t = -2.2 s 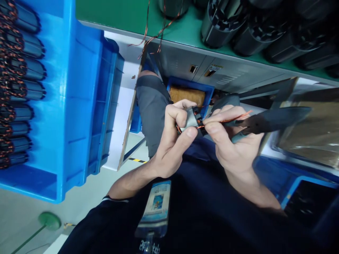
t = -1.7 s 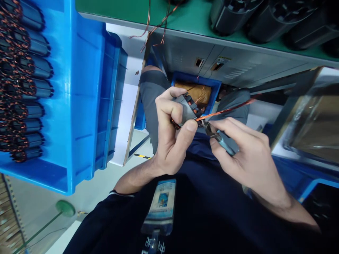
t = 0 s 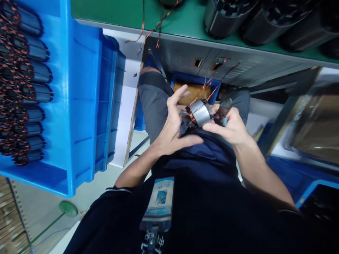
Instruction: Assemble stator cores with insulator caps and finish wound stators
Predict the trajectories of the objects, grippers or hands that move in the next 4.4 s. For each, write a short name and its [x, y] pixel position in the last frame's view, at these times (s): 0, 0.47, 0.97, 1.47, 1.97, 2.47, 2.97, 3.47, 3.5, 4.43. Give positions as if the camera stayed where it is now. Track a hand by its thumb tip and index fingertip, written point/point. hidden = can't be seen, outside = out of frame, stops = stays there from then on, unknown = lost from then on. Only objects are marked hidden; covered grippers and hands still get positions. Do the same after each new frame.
teal-handled wire cutters: [224, 115] [238, 120] [226, 140] [223, 131] [226, 136] [216, 119] [224, 127] [227, 131] [227, 131] [222, 140]
copper-wound stator: [199, 114] [194, 117] [193, 120] [192, 120] [196, 122] [194, 115] [199, 120] [198, 122] [198, 122] [199, 129]
left hand: [201, 143]/[190, 89] [195, 120]/[196, 100] [197, 137]/[196, 104] [185, 123]/[192, 106] [202, 124]/[198, 109] [201, 105]/[189, 107] [200, 100]/[194, 110] [198, 104]/[194, 114] [197, 103]/[194, 114] [197, 118]/[194, 125]
right hand: [198, 130]/[206, 122] [208, 129]/[207, 116] [217, 140]/[207, 111] [214, 133]/[203, 115] [220, 134]/[209, 109] [211, 120]/[201, 108] [218, 126]/[210, 101] [222, 132]/[214, 102] [222, 133]/[214, 102] [214, 138]/[204, 110]

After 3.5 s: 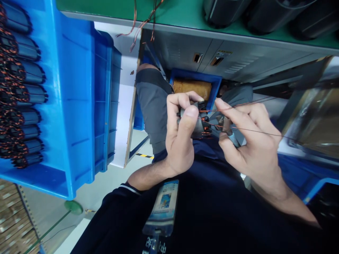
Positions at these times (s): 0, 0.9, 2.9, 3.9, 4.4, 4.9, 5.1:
teal-handled wire cutters: [229, 131] [224, 140] hidden [274, 111] [289, 114] [306, 144] [234, 139]
copper-wound stator: [197, 121] [199, 128] [6, 90] [35, 113] stops
copper-wound stator: hidden hidden outside [192, 97] [206, 126] [187, 108] [188, 109]
left hand: [196, 101]/[193, 113] [196, 117]/[193, 125] [19, 94]/outside [208, 126]/[197, 69] [212, 156]/[199, 119] [187, 115]/[183, 110] [184, 114]/[178, 112]
right hand: [223, 132]/[215, 99] [215, 137]/[204, 108] unknown

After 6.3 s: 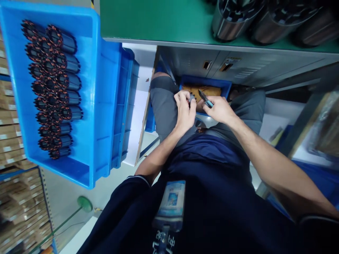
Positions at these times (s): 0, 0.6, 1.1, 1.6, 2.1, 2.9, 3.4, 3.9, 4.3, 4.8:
teal-handled wire cutters: [206, 99] [243, 118] [246, 123] [268, 118] [242, 134] [233, 123] [243, 131] [240, 131] [241, 131] [239, 133]
copper-wound stator: [191, 99] [208, 116] [209, 118] [205, 116] [202, 115] [202, 115] [210, 118] [209, 121] stops
left hand: [193, 99]/[191, 101] [201, 127]/[203, 93] [201, 110]/[210, 99] [210, 128]/[204, 98] [201, 125]/[202, 97] [206, 124]/[196, 100] [209, 114]/[205, 108] [209, 120]/[206, 114] [217, 125]/[208, 114] [216, 116]/[209, 118]
right hand: [199, 106]/[198, 107] [212, 133]/[213, 127] [209, 138]/[211, 127] [239, 106]/[232, 116] [233, 139]/[222, 118] [222, 125]/[212, 110] [232, 127]/[223, 100] [228, 129]/[222, 104] [230, 127]/[223, 101] [228, 130]/[222, 105]

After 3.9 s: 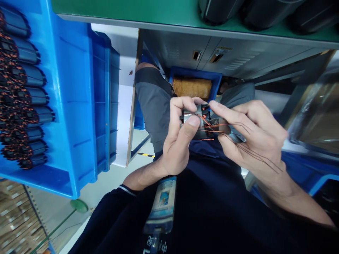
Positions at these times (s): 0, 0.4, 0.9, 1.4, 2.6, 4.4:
teal-handled wire cutters: [231, 132] [233, 132] [230, 135] [228, 132] [227, 129] [196, 111]
copper-wound stator: [198, 122] [197, 123] [198, 124] [201, 126] [198, 117] [31, 137]
left hand: [198, 122]/[195, 114] [206, 128]/[197, 114] [205, 118]/[198, 119] [203, 113]/[196, 118] [199, 116]/[194, 105] [46, 142]/[25, 134]
right hand: [219, 128]/[211, 102] [221, 126]/[213, 100] [219, 130]/[212, 104] [219, 126]/[209, 100] [221, 125]/[204, 100] [187, 121]/[185, 98]

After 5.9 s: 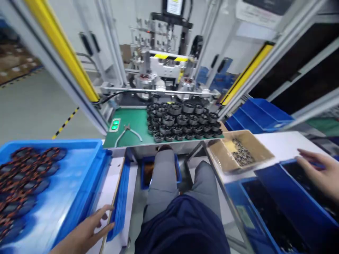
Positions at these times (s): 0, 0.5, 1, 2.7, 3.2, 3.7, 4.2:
pair of steel stator cores: hidden hidden hidden hidden hidden [229, 176] [224, 167]
black plastic insulator cap: hidden hidden hidden [256, 191] [238, 177] [235, 174] [227, 162]
black plastic insulator cap: hidden hidden hidden [278, 217] [255, 199] [250, 191] [243, 184]
left hand: [110, 223]/[114, 213] [200, 190]/[203, 182] [244, 160]/[243, 155] unknown

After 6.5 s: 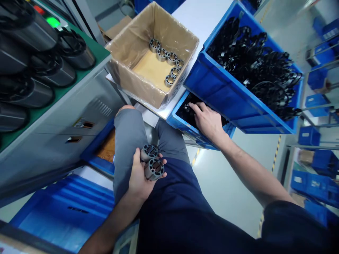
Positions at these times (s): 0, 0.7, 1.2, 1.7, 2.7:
black plastic insulator cap: hidden hidden [213, 114] [164, 152] [140, 156]
black plastic insulator cap: hidden hidden hidden [170, 124] [157, 130]
right hand: [199, 113]/[191, 104] [200, 114]/[193, 105] [209, 115]/[209, 103] [173, 148]/[165, 147] [150, 168]/[139, 153]

